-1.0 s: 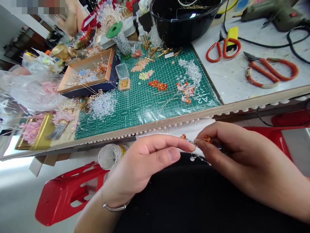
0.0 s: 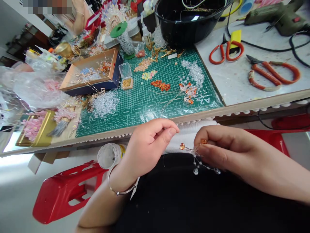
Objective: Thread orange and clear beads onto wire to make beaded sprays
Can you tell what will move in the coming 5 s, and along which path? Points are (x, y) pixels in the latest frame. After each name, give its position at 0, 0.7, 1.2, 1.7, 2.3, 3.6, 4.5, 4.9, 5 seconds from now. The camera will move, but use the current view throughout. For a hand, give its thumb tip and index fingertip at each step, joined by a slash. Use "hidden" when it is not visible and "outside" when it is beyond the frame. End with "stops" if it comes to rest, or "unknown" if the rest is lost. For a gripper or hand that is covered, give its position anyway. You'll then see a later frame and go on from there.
orange and clear beaded wire spray: (196, 154) (197, 150) (197, 167) (192, 162) (189, 160) (200, 123) (193, 142) (186, 157) (187, 158)
left hand: (172, 129)/(176, 132) (184, 141)/(182, 145) (177, 124)/(179, 126) (179, 139)/(190, 141) (184, 143)/(179, 152) (197, 147)/(206, 145) (195, 138)/(189, 142) (193, 138)/(179, 136) (189, 138)/(176, 135)
right hand: (190, 152)/(206, 161) (191, 144)/(202, 155) (192, 164)/(208, 174) (196, 159)/(201, 170) (190, 158)/(200, 169) (205, 124)/(202, 132) (200, 140)/(204, 153) (189, 160)/(202, 168) (189, 163)/(204, 169)

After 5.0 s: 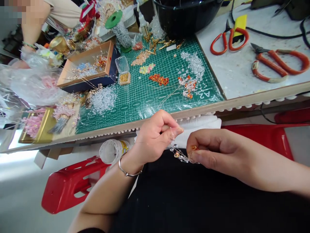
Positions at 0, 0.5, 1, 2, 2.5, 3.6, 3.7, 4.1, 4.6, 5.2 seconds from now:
orange and clear beaded wire spray: (184, 154) (194, 160) (195, 165) (191, 138) (185, 128) (193, 141) (189, 141) (186, 141) (194, 137) (195, 137)
left hand: (186, 134)/(173, 131) (160, 120)/(158, 123) (188, 161)/(191, 166) (191, 141)/(182, 142) (185, 132)/(182, 137) (191, 145)/(188, 150) (190, 145)/(187, 150) (193, 141)/(186, 147) (191, 137)/(190, 143) (189, 139)/(189, 146)
right hand: (186, 159)/(201, 165) (195, 166)/(209, 170) (194, 164)/(209, 173) (217, 119)/(203, 117) (198, 136)/(192, 138) (200, 114)/(196, 103) unknown

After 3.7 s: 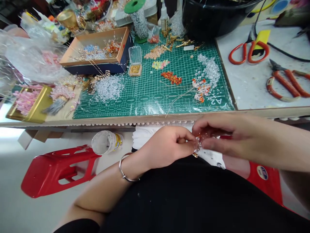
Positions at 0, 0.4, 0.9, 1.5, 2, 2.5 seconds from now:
orange and clear beaded wire spray: (200, 144) (197, 143) (209, 141) (209, 141) (206, 137) (189, 126)
left hand: (201, 148)/(196, 152) (204, 144)/(196, 149) (206, 139)/(201, 145) (203, 141)/(200, 148) (195, 142)/(197, 150) (185, 133)/(177, 144)

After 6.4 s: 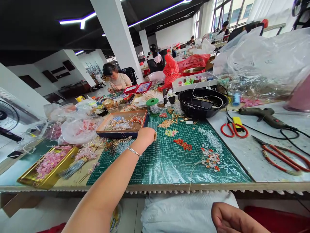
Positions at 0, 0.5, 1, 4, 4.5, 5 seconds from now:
long thin gold wire: hidden hidden (294, 212) hidden hidden (275, 219)
left hand: (156, 138)/(154, 134) (154, 136)/(152, 132) (177, 147)/(176, 150) (155, 137)/(153, 132) (159, 131)/(158, 133) (208, 195)/(206, 208)

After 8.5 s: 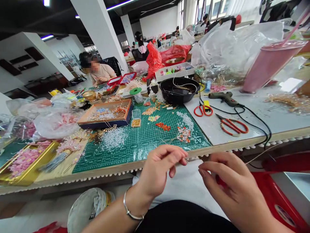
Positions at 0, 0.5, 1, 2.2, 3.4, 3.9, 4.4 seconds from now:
pliers with worn red handles: (231, 125) (231, 125) (231, 125) (236, 130) hidden (240, 144) (227, 132)
long thin gold wire: (200, 164) (173, 166) (171, 171) (212, 161) (219, 170) (211, 166) (204, 157)
left hand: (181, 150)/(184, 158) (161, 134)/(159, 142) (177, 133)/(174, 137) (212, 162)/(204, 164) (221, 183)/(216, 185) (221, 178)/(211, 180) (208, 169)/(205, 175)

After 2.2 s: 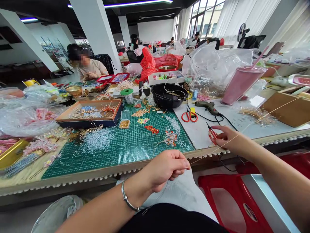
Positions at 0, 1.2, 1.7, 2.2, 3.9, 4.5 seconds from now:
pliers with worn red handles: (215, 136) hidden (216, 149) (207, 137) stops
long thin gold wire: (193, 164) (199, 173) (192, 168) (186, 160) hidden hidden
left hand: (193, 165)/(185, 167) (200, 186)/(196, 187) (199, 180)/(191, 183) (189, 172)/(186, 178) (135, 138)/(139, 139) (133, 141)/(136, 143)

